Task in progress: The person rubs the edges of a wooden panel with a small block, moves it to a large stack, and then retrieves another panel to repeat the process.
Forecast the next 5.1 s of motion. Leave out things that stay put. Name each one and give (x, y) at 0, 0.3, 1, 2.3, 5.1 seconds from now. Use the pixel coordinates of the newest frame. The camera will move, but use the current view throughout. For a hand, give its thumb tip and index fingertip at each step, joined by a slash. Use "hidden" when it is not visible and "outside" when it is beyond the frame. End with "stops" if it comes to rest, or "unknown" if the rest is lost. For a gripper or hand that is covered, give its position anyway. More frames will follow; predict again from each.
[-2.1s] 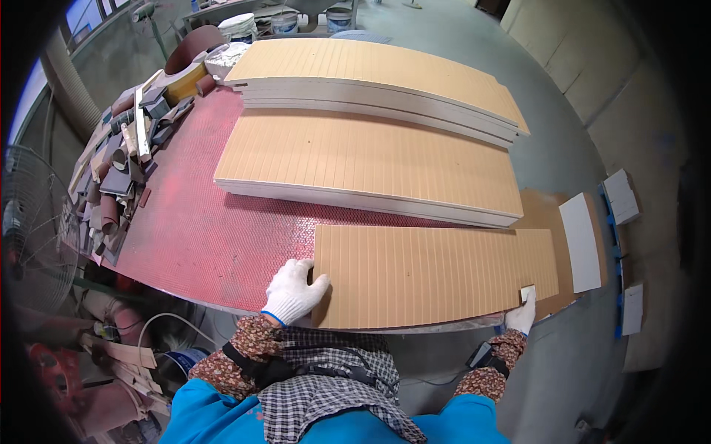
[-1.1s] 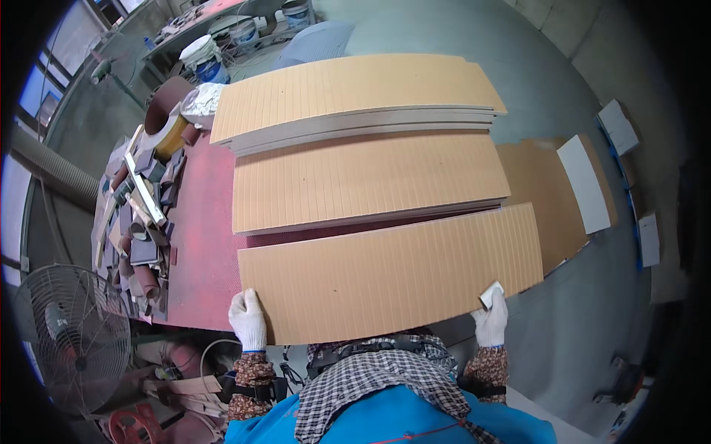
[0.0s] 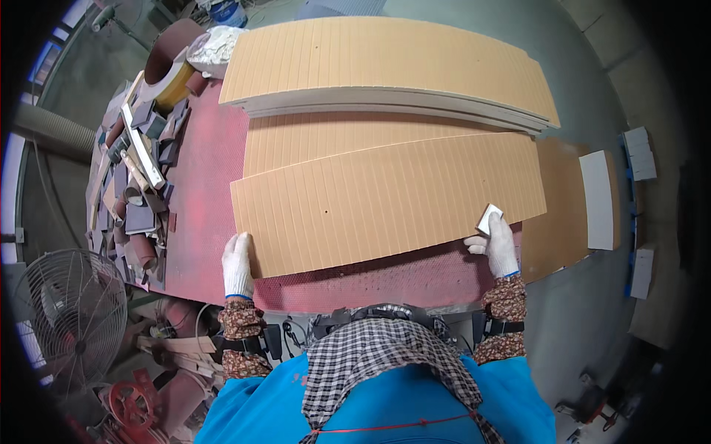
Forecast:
small white sanding block: (490, 219) (491, 220) (488, 218) (443, 216) hidden
left hand: (240, 233)/(244, 231) (245, 242)/(247, 241) (254, 262)/(262, 272) (234, 236)/(240, 241) (502, 392)/(509, 392)
right hand: (495, 213)/(481, 217) (494, 212)/(481, 219) (487, 212)/(483, 223) (453, 234)/(456, 233) unknown

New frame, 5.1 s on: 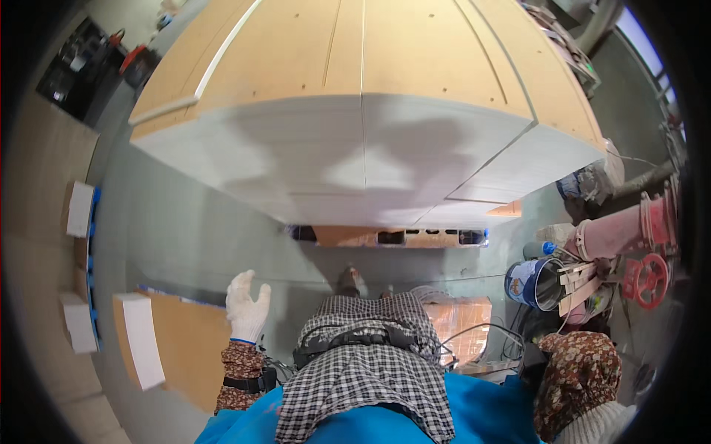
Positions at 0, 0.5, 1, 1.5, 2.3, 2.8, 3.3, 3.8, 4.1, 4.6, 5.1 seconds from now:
left hand: (264, 288)/(249, 274) (323, 232)/(316, 214) (369, 222)/(368, 200) (375, 231)/(373, 221) (484, 237)/(473, 226) (490, 230)/(476, 219) (504, 239)/(485, 235) (479, 244)/(464, 245) (464, 240)/(454, 247) (458, 254)/(444, 261) (453, 248)/(444, 257)

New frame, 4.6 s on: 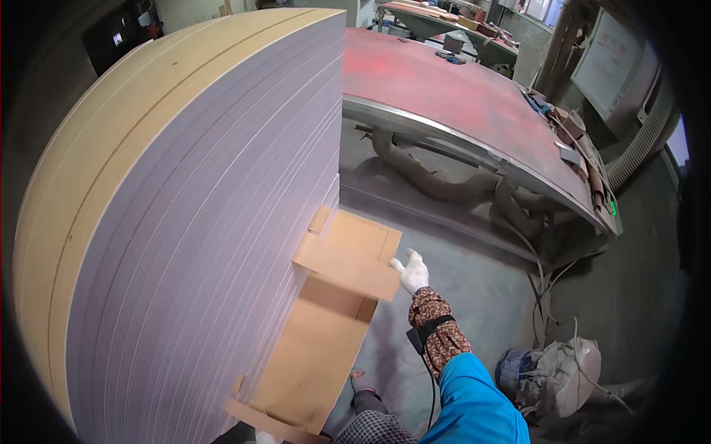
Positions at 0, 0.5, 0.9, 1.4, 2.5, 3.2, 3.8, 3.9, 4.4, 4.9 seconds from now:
bundle of tan wooden panels: (325, 327) (329, 324) (321, 323) (327, 326) outside outside outside outside outside outside
left hand: (271, 419)/(265, 414) (271, 412)/(270, 411) (270, 414)/(273, 414) (264, 427)/(272, 426) outside unknown
right hand: (393, 259)/(412, 249) (387, 245)/(408, 230) (378, 230)/(393, 231) (384, 235)/(400, 239) (403, 357)/(404, 365) (226, 416)/(244, 416) (152, 380)/(172, 372) (147, 373)/(167, 365) (121, 357)/(139, 352) (102, 401)/(113, 388)

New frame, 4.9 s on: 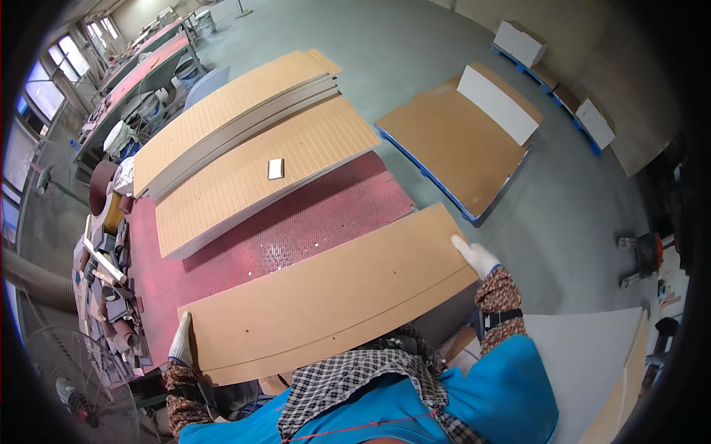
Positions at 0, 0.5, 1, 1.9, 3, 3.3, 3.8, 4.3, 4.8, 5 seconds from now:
bundle of tan wooden panels: (328, 300) (319, 256) (314, 252) (325, 269) (303, 258) (303, 252) (303, 252) (303, 252) (314, 244) (315, 244)
left hand: (187, 314)/(202, 312) (179, 339)/(181, 348) (166, 324)/(172, 334) (183, 351)/(190, 352) (204, 330)/(199, 337) (198, 265)/(203, 270) (191, 239)/(203, 249) (214, 239)/(216, 247) (266, 220)/(261, 229) (268, 218)/(260, 232)
right hand: (454, 239)/(460, 255) (418, 185)/(426, 198) (410, 170)/(414, 183) (419, 193)/(425, 205) (407, 212)/(420, 208) (402, 199)/(415, 192) (355, 186)/(358, 186) (390, 160)/(391, 168) (423, 244)/(419, 254) (417, 242)/(413, 254)

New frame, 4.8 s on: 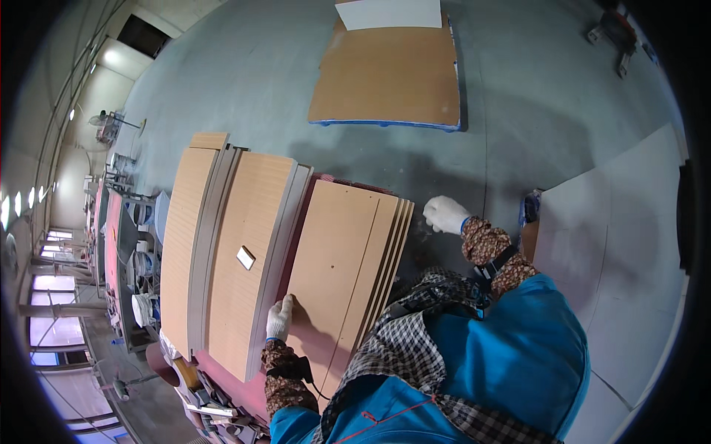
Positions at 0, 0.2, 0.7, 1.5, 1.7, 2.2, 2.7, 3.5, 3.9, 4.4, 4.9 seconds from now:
bundle of tan wooden panels: (336, 291) (336, 291) (336, 296) (311, 297) (312, 296) (348, 370) stops
left hand: (288, 296)/(291, 302) (287, 293)/(292, 305) (305, 301)/(308, 309) (302, 283)/(303, 299) (302, 288)/(301, 303) (292, 290)/(290, 302) (274, 268)/(272, 273) (412, 246)/(386, 226) (502, 296)/(492, 286) (486, 375)/(478, 369) (492, 380)/(486, 381)
right hand: (427, 210)/(430, 220) (420, 214)/(425, 225) (399, 197)/(415, 204) (400, 185)/(409, 198) (397, 187)/(410, 201) (438, 228)/(440, 240) (469, 361)/(470, 370) (466, 410)/(454, 414) (457, 427)/(448, 428) (481, 443)/outside (515, 429)/(512, 431)

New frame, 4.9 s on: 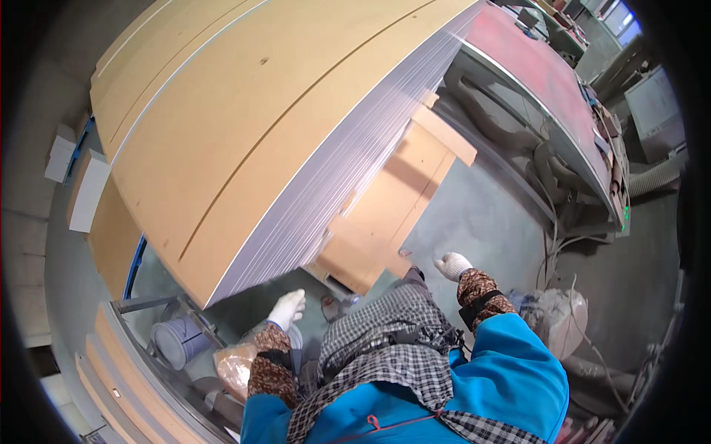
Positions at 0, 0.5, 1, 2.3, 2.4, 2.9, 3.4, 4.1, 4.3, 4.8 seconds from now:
bundle of tan wooden panels: (389, 211) (389, 211) (385, 198) (382, 210) (380, 208) (399, 277) (366, 336) (297, 392) (277, 399) (233, 398)
left hand: (301, 292)/(301, 298) (331, 297)/(334, 297) (339, 279)/(340, 284) (325, 276)/(323, 288) (321, 273)/(320, 287) (320, 335)/(320, 347) (285, 383)/(292, 393) outside outside outside
right hand: (434, 262)/(442, 264) (446, 165)/(454, 161) (426, 133)/(431, 130) (431, 150)/(434, 139) (435, 150)/(437, 138) (461, 191)/(478, 193) (467, 221)/(458, 217) (370, 265)/(386, 268) (336, 263)/(350, 269) (203, 255)/(221, 242)

